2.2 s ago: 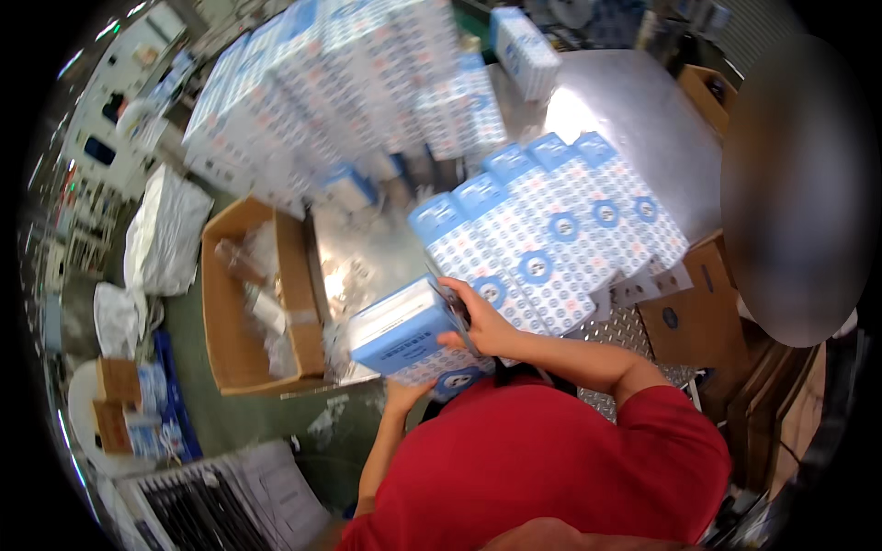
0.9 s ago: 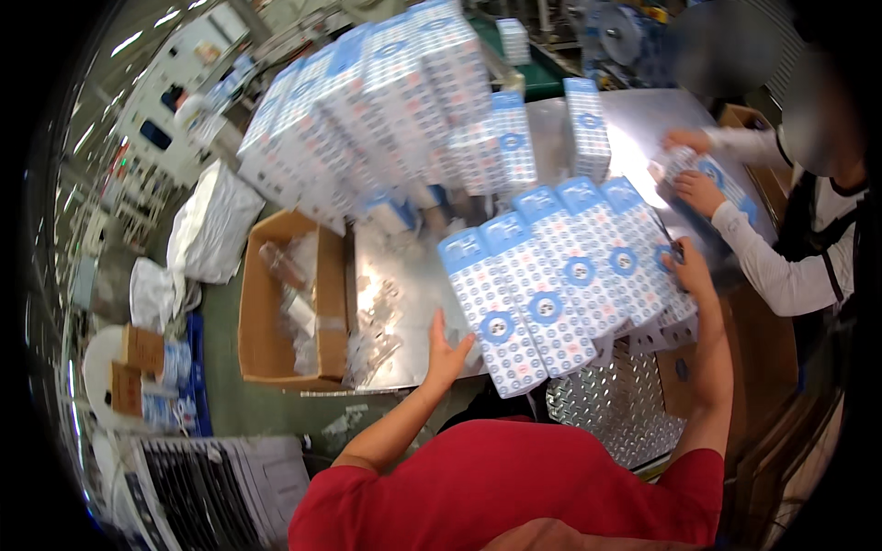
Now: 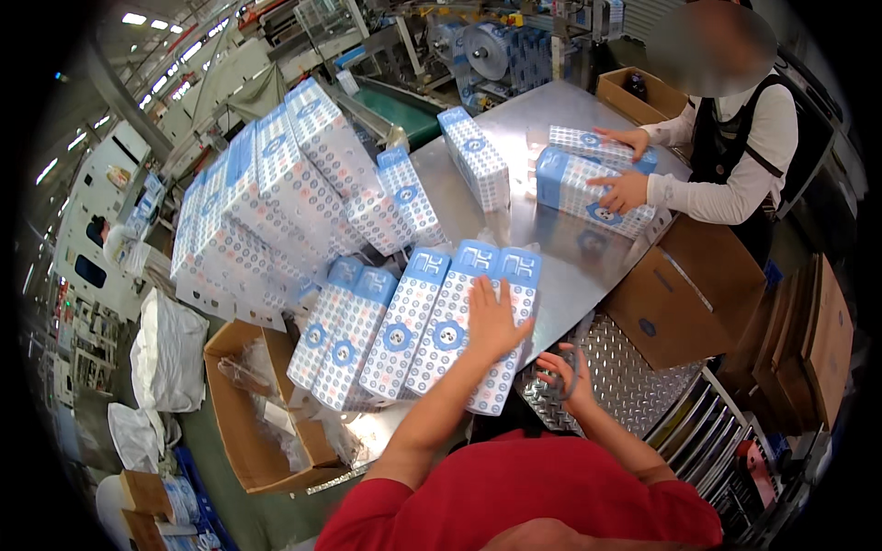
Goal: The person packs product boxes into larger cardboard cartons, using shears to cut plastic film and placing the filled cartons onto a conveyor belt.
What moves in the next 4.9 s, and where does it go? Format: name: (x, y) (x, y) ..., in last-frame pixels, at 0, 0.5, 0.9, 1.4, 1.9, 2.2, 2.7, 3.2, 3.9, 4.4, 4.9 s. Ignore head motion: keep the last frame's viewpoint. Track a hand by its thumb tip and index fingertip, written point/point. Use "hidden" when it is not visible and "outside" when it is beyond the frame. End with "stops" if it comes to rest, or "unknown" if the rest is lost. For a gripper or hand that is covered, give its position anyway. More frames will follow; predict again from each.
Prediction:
grey-handled scissors: (572, 361) (554, 400) (496, 391) (449, 394) (425, 400) (428, 408) (507, 339) (635, 290) (596, 343) (485, 364) (438, 367)
blue and white tissue pack: (507, 331) (498, 385) (443, 409) (435, 414) (442, 415) (444, 414) (446, 407) (568, 295) (600, 222) stops
blue and white tissue pack: (452, 317) (452, 317) (452, 317) (452, 317) (452, 317) (452, 317) (452, 317) (452, 317) (500, 352) (441, 400) (426, 404)
left hand: (523, 322)/(499, 281) (475, 438)/(445, 382) (396, 414)/(381, 395) (390, 414)/(389, 411) (385, 412)/(388, 406) (386, 411)/(389, 406) (370, 494)/(358, 479) (567, 334)/(550, 290) (493, 369)/(469, 305) (392, 398)/(387, 388) (378, 381)/(378, 378)
right hand: (557, 359)/(561, 348) (531, 408)/(533, 365) (489, 420)/(485, 363) (470, 417)/(450, 374) (442, 425)/(421, 383) (439, 432)/(421, 389) (507, 398)/(488, 339) (620, 294)/(630, 280) (571, 386)/(586, 331) (471, 382)/(476, 334) (460, 403)/(445, 352)

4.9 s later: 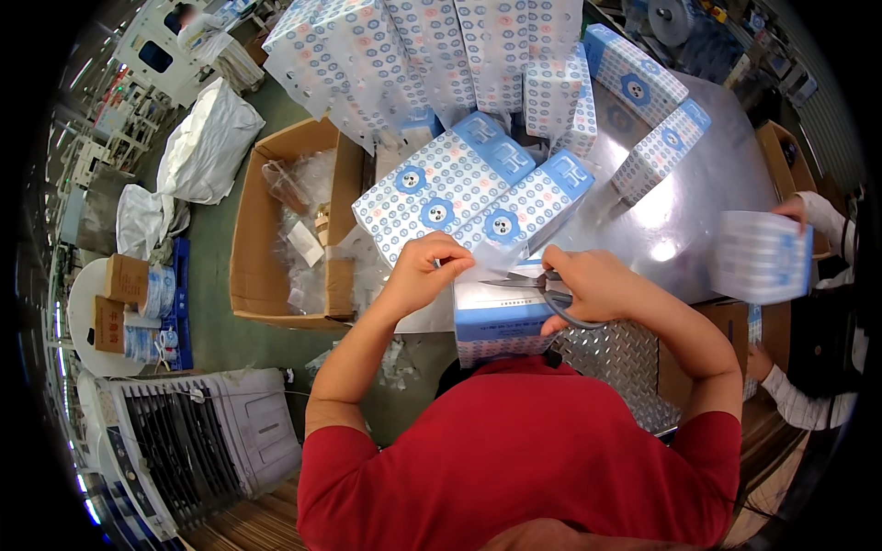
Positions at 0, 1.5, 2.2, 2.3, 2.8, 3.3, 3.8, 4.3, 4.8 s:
grey-handled scissors: (543, 285) (694, 389) (569, 311) (573, 300) (651, 277) (529, 282) (591, 276) (691, 348) (656, 419)
blue and white tissue pack: (502, 314) (720, 218) stops
blue and white tissue pack: (524, 209) (526, 226) (513, 317) (515, 311) (518, 312) (510, 318) (516, 313) (631, 295) (726, 253)
left hand: (468, 266)/(469, 262) (597, 195)/(589, 142) (491, 317)/(478, 259) (480, 293)/(477, 264) (477, 267)/(474, 273) (474, 260)/(472, 260) (392, 326)/(387, 313) (591, 326)/(604, 275) (524, 186)/(512, 140)
right hand: (547, 335)/(557, 272) (683, 377)/(699, 368) (543, 333)/(566, 282) (548, 321)/(573, 276) (625, 321)/(636, 275) (522, 327)/(525, 275) (562, 302)/(561, 249) (681, 344)/(688, 329) (651, 409)/(660, 402)

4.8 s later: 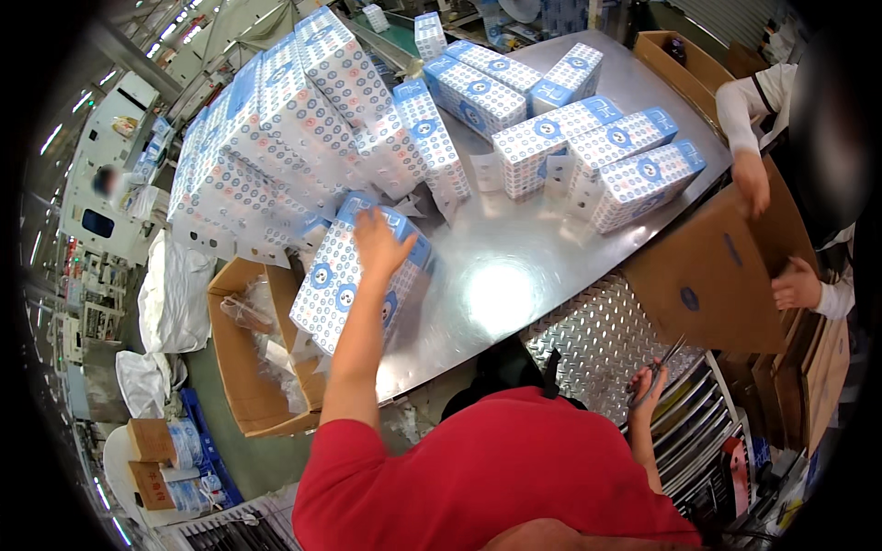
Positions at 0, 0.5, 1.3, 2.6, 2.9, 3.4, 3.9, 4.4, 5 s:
grey-handled scissors: (656, 372) (524, 316) (465, 314) (619, 308) (633, 347) (530, 316) (517, 286) (443, 290) (513, 262)
blue and white tissue pack: (372, 282) (452, 338) (405, 353) (487, 234) (511, 164) (511, 164) (511, 164) (511, 164) hidden
blue and white tissue pack: (325, 266) (325, 266) (325, 266) (325, 266) (333, 266) (437, 316) (445, 332) (440, 335) (448, 332)
left hand: (418, 234)/(388, 201) (430, 378)/(387, 321) (393, 325)/(394, 323) (513, 264)/(493, 218) (386, 232)/(362, 203) (409, 376)/(364, 324) (402, 321)/(391, 296) (389, 299)/(391, 297) (349, 391)/(335, 378)
right hand: (645, 366)/(653, 355) (502, 367)/(512, 298) (489, 361)/(473, 308) (599, 323)/(614, 277) (615, 355)/(630, 326) (507, 371)/(518, 289) (490, 306)/(502, 273) (454, 322)/(444, 281) (496, 303)/(490, 252)

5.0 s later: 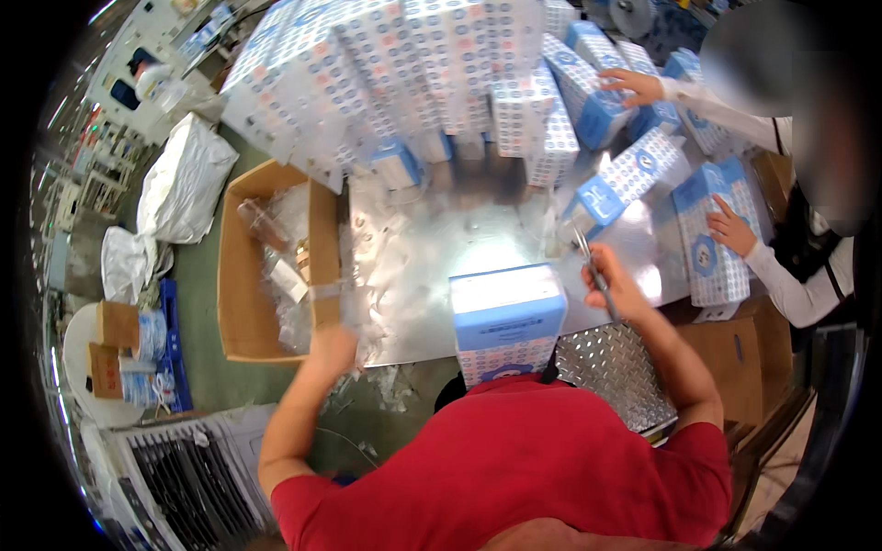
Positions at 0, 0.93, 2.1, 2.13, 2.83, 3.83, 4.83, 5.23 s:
grey-handled scissors: (597, 275) (655, 406) (670, 309) (666, 307) (625, 408) (622, 366) (547, 324) (545, 319)
blue and white tissue pack: (507, 322) (620, 185) (624, 218) (633, 219) (702, 225) stops
blue and white tissue pack: (554, 131) (554, 131) (554, 131) (554, 131) (554, 131) (559, 228) (486, 343) (487, 355)
blue and white tissue pack: hidden (569, 93) (569, 93) (569, 93) (580, 98) (597, 141) stops
blue and white tissue pack: (627, 179) (627, 179) (627, 179) (674, 250) (719, 248) hidden hidden hidden
left hand: (369, 351)/(357, 332) (550, 212)/(546, 207) (584, 276)/(593, 217) (594, 276)/(605, 218) (600, 124)/(597, 110) (527, 323)/(520, 305) (454, 310)/(449, 291) (445, 312)/(446, 311)
right hand: (569, 311)/(575, 255) (654, 392)/(665, 382) (646, 298)/(677, 298) (643, 299)/(673, 299) (610, 403)/(632, 393) (610, 360)/(623, 342) (525, 335)/(537, 287) (560, 370)/(548, 302)

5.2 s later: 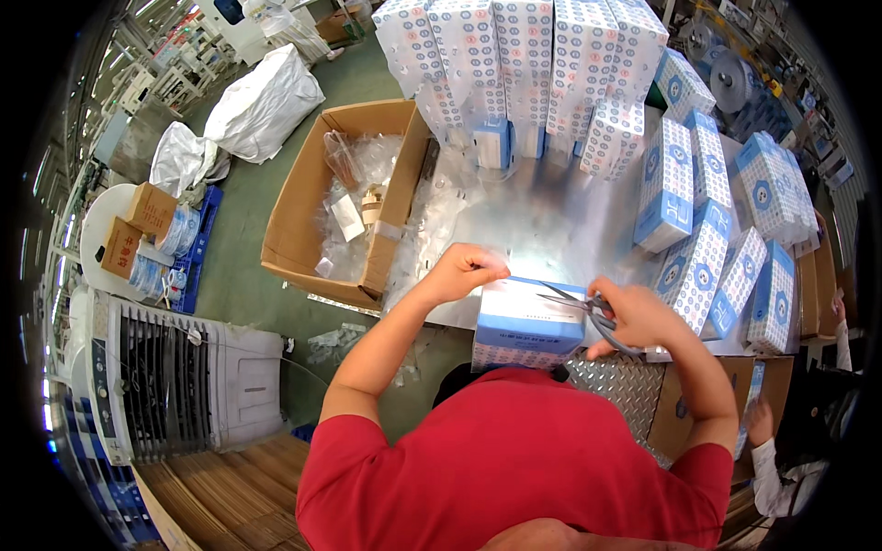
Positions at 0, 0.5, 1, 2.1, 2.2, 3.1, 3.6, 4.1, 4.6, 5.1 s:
grey-handled scissors: (590, 309) (515, 287) (620, 355) (672, 403) (634, 399) (605, 383) (590, 374) (613, 367) (589, 294) (541, 273)
blue and white tissue pack: (529, 325) (525, 329) (673, 264) stops
blue and white tissue pack: (693, 269) (693, 269) (693, 269) (693, 269) (693, 269) (651, 402) (547, 324) (541, 315) (547, 314) (554, 315)
left hand: (502, 275)/(503, 275) (508, 271)/(511, 266) (452, 367)/(449, 306) (643, 137)/(638, 101) (644, 94)/(634, 71) (608, 435)/(608, 457) (529, 272)/(532, 243) (511, 262)/(515, 264) (520, 260)/(520, 258) (510, 240)/(513, 237)
right hand: (590, 359)/(596, 296) (520, 339)/(519, 280) (585, 372)/(624, 327) (656, 388)/(681, 382) (617, 390)/(640, 379) (646, 456)/(644, 438) (557, 389)/(588, 350) (605, 376)/(605, 358) (581, 332)/(596, 291) (533, 303)/(545, 268)

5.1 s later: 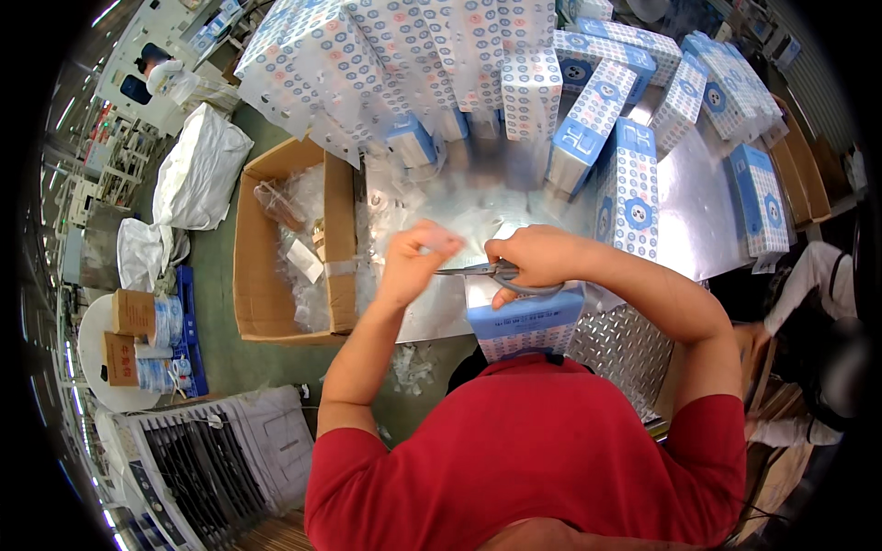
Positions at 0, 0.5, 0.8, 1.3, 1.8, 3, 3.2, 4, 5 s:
grey-handled scissors: (499, 270) (668, 240) (646, 224) (716, 255) (662, 408) (571, 446) (598, 407) (554, 326) (577, 244)
blue and white tissue pack: (630, 190) (629, 208) (626, 199) (702, 206) (732, 182) stops
blue and white tissue pack: (524, 314) (513, 303) (546, 262) (670, 227) (705, 200) stops
blue and white tissue pack: (591, 124) (591, 124) (591, 124) (591, 124) (590, 230) (667, 219) stops
blue and white tissue pack: hidden hidden hidden (669, 60) (669, 60) (651, 68) (676, 61) (529, 350) (513, 301)
left hand: (454, 249)/(457, 245) (482, 357)/(465, 302) (519, 287)/(486, 229) (652, 230)/(653, 190) (532, 241)/(580, 211) (597, 70)/(595, 74) (683, 30)/(676, 31) (543, 270)/(541, 280) (531, 226)/(530, 225)
right hand: (499, 306)/(503, 262) (637, 249)/(670, 229) (626, 229)/(648, 217) (706, 248)/(714, 242) (660, 391)/(672, 386) (566, 435)/(575, 433) (585, 409)/(593, 404) (535, 351)/(544, 303) (579, 288)/(570, 241)

